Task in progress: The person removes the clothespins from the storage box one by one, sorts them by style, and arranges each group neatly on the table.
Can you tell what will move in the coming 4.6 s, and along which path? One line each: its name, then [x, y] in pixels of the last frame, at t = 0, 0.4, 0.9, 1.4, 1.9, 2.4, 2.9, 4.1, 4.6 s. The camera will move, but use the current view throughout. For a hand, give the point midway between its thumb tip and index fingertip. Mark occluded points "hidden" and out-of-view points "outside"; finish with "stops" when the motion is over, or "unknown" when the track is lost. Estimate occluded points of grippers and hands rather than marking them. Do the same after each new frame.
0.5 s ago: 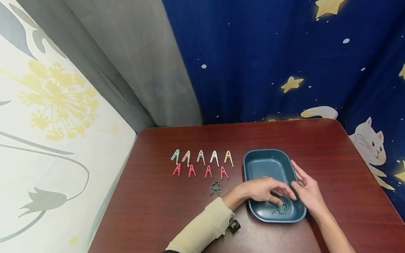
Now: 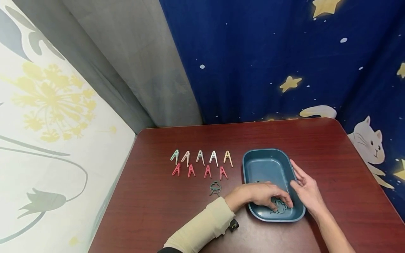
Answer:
dark green ring-shaped clip: [278, 207] [279, 206] [280, 207] [281, 206] [282, 206] [284, 201] [287, 194] [205, 170] [198, 182]
left hand: [281, 211] [281, 212] [283, 210] [281, 210] [283, 207] [287, 203] [286, 195] [198, 169] [192, 180]

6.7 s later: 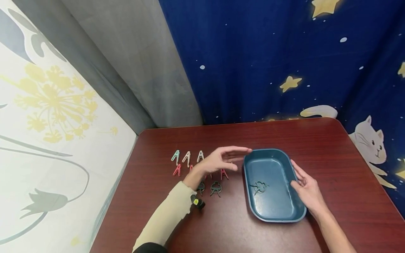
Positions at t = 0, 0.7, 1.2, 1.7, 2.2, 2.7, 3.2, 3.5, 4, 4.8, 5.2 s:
dark green ring-shaped clip: [259, 187] [259, 187] [259, 187] [261, 186] [264, 185] [272, 175] [267, 159] [257, 153] [222, 147] [182, 174] [183, 183]
left hand: [240, 160] [269, 179] [264, 188] [261, 190] [265, 188] [272, 178] [267, 160] [254, 149] [216, 143] [176, 172] [175, 180]

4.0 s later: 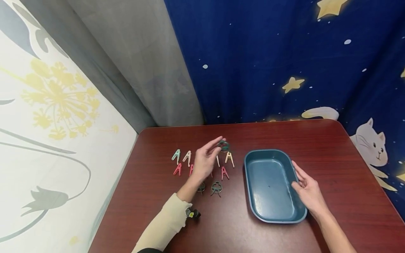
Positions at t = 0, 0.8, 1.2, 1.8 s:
dark green ring-shaped clip: [224, 147] [183, 173] [183, 182] [183, 185]
left hand: [218, 143] [177, 171] [176, 179] [175, 180]

